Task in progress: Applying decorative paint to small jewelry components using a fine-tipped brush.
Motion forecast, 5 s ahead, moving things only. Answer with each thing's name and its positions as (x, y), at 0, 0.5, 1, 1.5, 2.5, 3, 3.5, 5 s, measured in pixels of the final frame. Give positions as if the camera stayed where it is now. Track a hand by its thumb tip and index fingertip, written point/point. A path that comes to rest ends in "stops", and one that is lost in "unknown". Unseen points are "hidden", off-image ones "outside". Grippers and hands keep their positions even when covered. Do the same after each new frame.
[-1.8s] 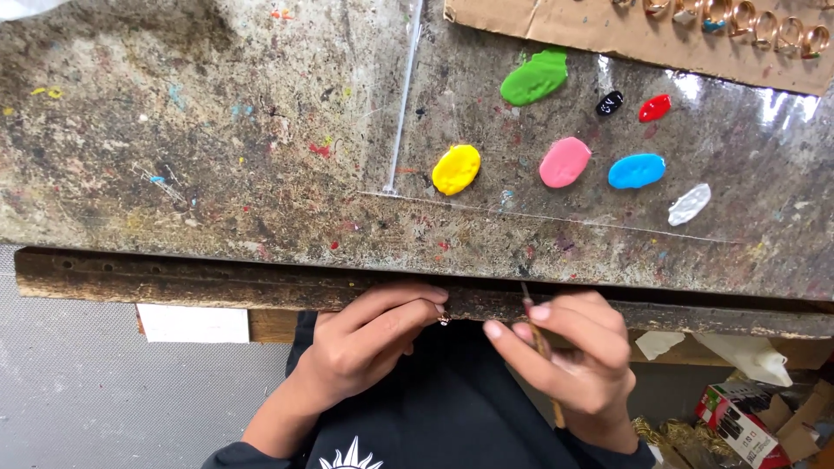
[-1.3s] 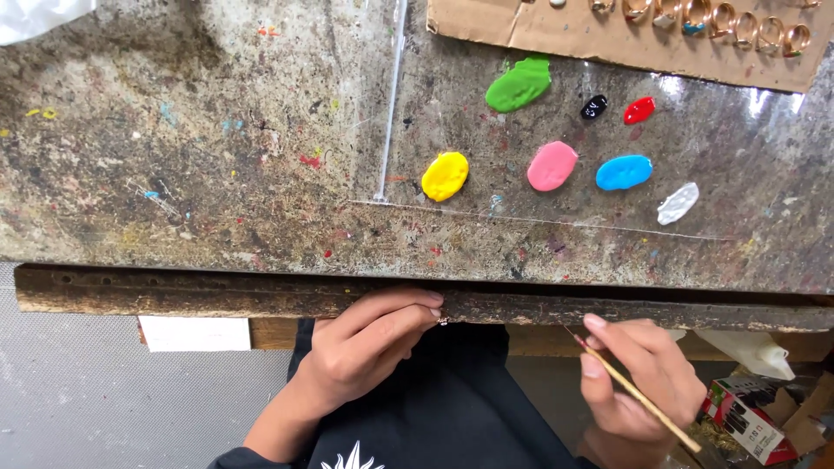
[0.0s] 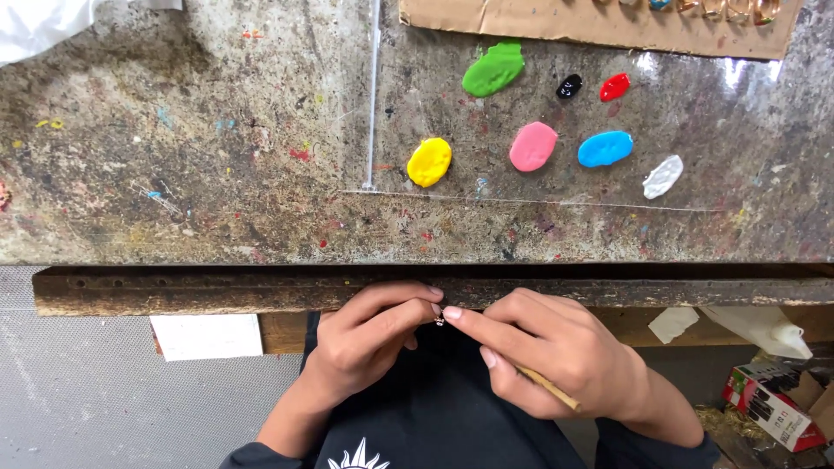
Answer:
fine-tipped wooden paintbrush: (521, 369) (555, 366) (581, 369) (726, 262) (668, 189) (641, 318) (528, 339) (525, 333)
small gold ring with ornament: (439, 317) (440, 316) (445, 312) (448, 310) (451, 307) (442, 295) stops
left hand: (408, 305)/(434, 310) (407, 302)/(433, 310) (431, 315)/(433, 307) (443, 319)/(443, 313) (447, 321)/(448, 308) (442, 306)/(437, 294) (435, 309)/(430, 298) (434, 306)/(430, 297)
right hand: (491, 346)/(454, 313) (512, 339)/(495, 328) (547, 347)/(532, 318) (682, 220)/(702, 230) (618, 152)/(644, 159) (595, 328)/(581, 310) (478, 315)/(482, 322) (476, 308)/(479, 317)

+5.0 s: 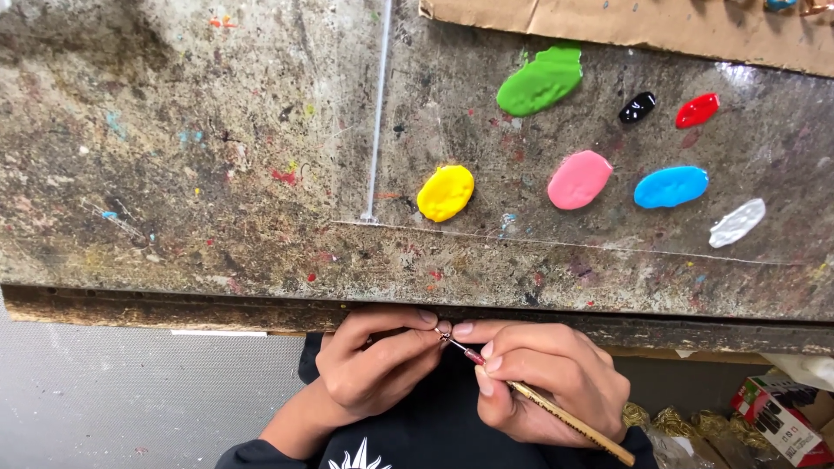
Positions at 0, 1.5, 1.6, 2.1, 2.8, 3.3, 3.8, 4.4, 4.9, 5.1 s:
fine-tipped wooden paintbrush: (541, 401) (546, 404) (551, 407) (553, 397) (534, 419) (532, 417) (535, 413) (533, 414) (551, 404) (544, 397)
small gold ring with ornament: (443, 335) (446, 335) (445, 335) (446, 371) (459, 396) (461, 389) (466, 389) (462, 391) (464, 407) (464, 408)
left hand: (438, 338)/(434, 331) (440, 344)/(436, 331) (439, 346)/(434, 330) (446, 378)/(443, 366) (439, 404)/(447, 389) (438, 389)/(448, 375) (447, 391)/(452, 377) (443, 386)/(448, 375) (447, 396)/(457, 387) (452, 391)/(460, 390)
right hand: (485, 363)/(487, 370) (489, 367)/(498, 370) (501, 382)/(512, 368) (477, 390)/(519, 377) (479, 388)/(512, 399) (475, 387)/(509, 395) (477, 391)/(507, 392) (476, 393)/(501, 391) (488, 435)/(500, 377) (480, 429)/(494, 373)

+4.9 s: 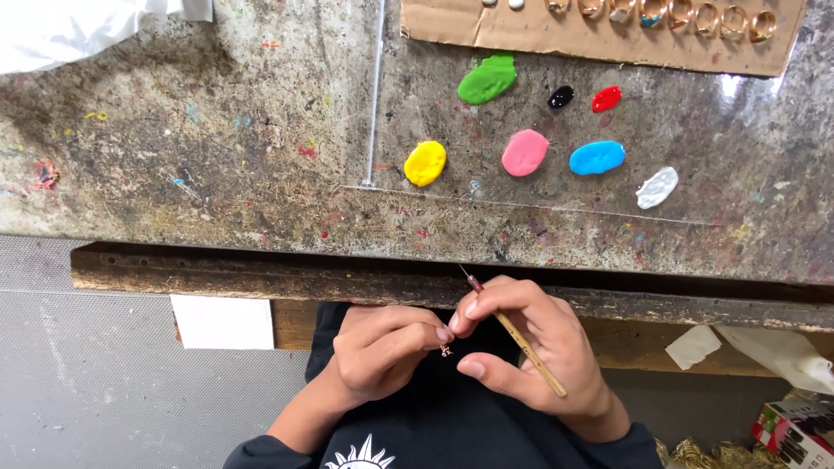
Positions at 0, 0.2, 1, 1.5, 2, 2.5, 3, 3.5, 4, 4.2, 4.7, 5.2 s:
fine-tipped wooden paintbrush: (513, 332) (509, 330) (603, 368) (661, 391) (499, 340) (501, 341) (539, 353) (623, 385) (737, 298) (722, 229) (686, 159) (541, 339)
small gold ring with ornament: (446, 348) (446, 349) (437, 342) (435, 337) (432, 346) (429, 345) (430, 334) (431, 334) (430, 316) (432, 306) (431, 309) (431, 302)
left hand: (431, 336)/(440, 335) (436, 333)/(443, 336) (422, 328)/(428, 328) (429, 342)/(425, 339) (437, 351)/(432, 344) (434, 346)/(430, 341) (428, 336)/(424, 337) (411, 334)/(418, 333) (414, 317)/(422, 318) (416, 312)/(425, 310) (416, 313)/(422, 308) (409, 309)/(418, 300)
right hand: (463, 361)/(472, 314) (458, 359)/(468, 313) (485, 325)/(528, 338) (609, 356)/(666, 361) (446, 368)/(472, 316) (444, 357)/(472, 320) (491, 319)/(546, 332) (613, 359)/(624, 359) (665, 253)/(697, 261) (650, 189)/(667, 191) (624, 121)/(640, 123) (485, 330)/(491, 326)

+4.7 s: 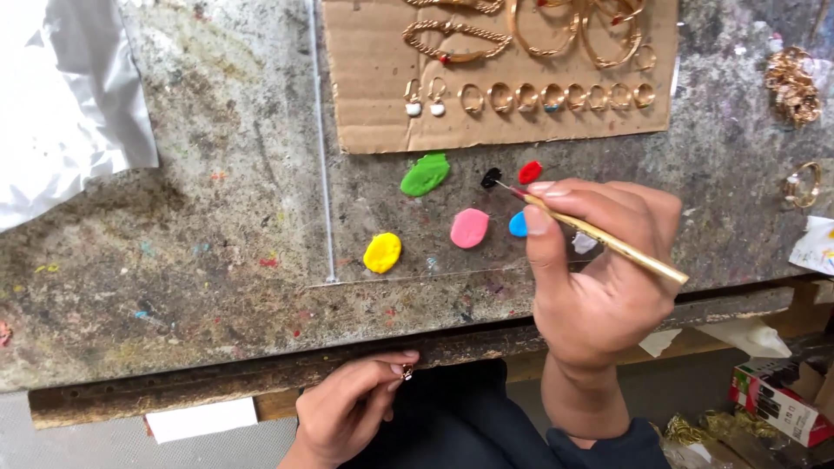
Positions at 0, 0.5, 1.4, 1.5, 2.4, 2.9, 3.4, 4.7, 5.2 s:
fine-tipped wooden paintbrush: (593, 232) (509, 397) (491, 381) (490, 381) (485, 387) (481, 387) (482, 388) (582, 239) (503, 398)
left hand: (394, 379)/(398, 374) (386, 378)/(393, 367) (391, 375)/(399, 366) (391, 376)/(399, 366) (387, 380)/(397, 365) (386, 380)/(394, 363) (386, 380)/(393, 363) (409, 375)/(412, 367) (409, 365)/(403, 362)
right hand: (539, 204)/(552, 203) (458, 396)/(462, 391) (434, 372)/(443, 372) (434, 373)/(442, 373) (429, 378)/(439, 376) (425, 378)/(436, 374) (425, 379)/(436, 376) (525, 203)/(533, 205) (455, 394)/(467, 389)

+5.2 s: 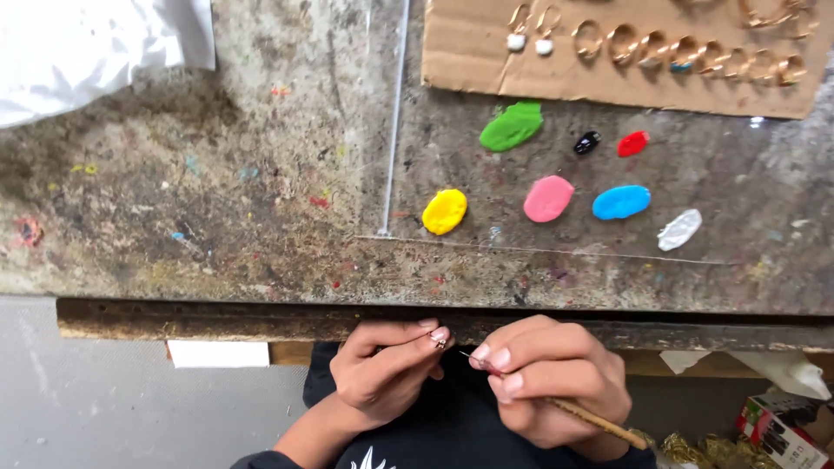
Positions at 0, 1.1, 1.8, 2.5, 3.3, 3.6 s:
fine-tipped wooden paintbrush: (554, 400) (532, 390) (530, 390) (517, 381) (561, 374) (599, 377)
left hand: (440, 342)/(436, 338) (440, 344)/(433, 337) (442, 345)/(434, 334) (445, 346)/(436, 335) (430, 348)/(436, 345) (413, 348)/(429, 349)
right hand: (498, 385)/(513, 382) (475, 364)/(487, 367) (477, 367)/(487, 365) (454, 350)/(481, 345) (513, 352)/(556, 346) (552, 355)/(602, 352)

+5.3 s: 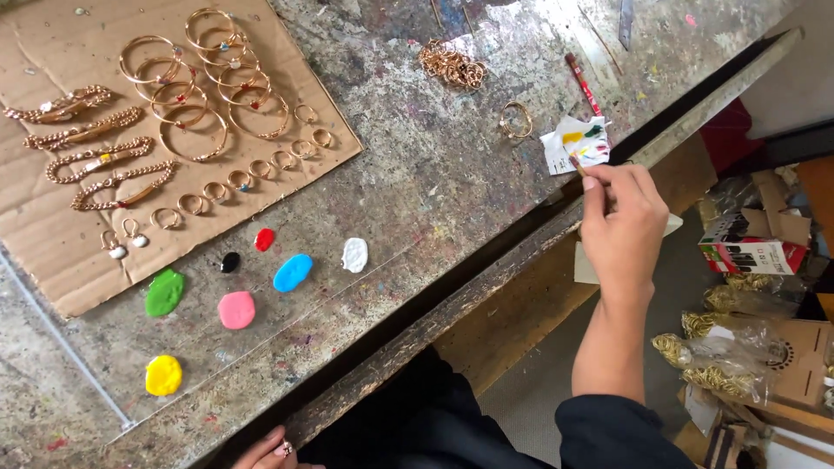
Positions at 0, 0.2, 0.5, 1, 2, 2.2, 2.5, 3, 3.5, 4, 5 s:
fine-tipped wooden paintbrush: (599, 189) (597, 197) (564, 217) (288, 327) (302, 342) (310, 419) (319, 439) (314, 442) stops
small gold ring with ornament: hidden (287, 448) (285, 448) (266, 463) (259, 455) (258, 454) (260, 454) stops
right hand: (596, 179)/(589, 170) (600, 181)/(588, 175) (567, 213)/(564, 201) (252, 331)/(257, 322) (262, 347)/(288, 335) (284, 439)/(289, 419) (276, 450)/(284, 453) (270, 457)/(282, 450) (270, 459)/(280, 451) (274, 457)/(285, 451) (274, 463)/(281, 457)

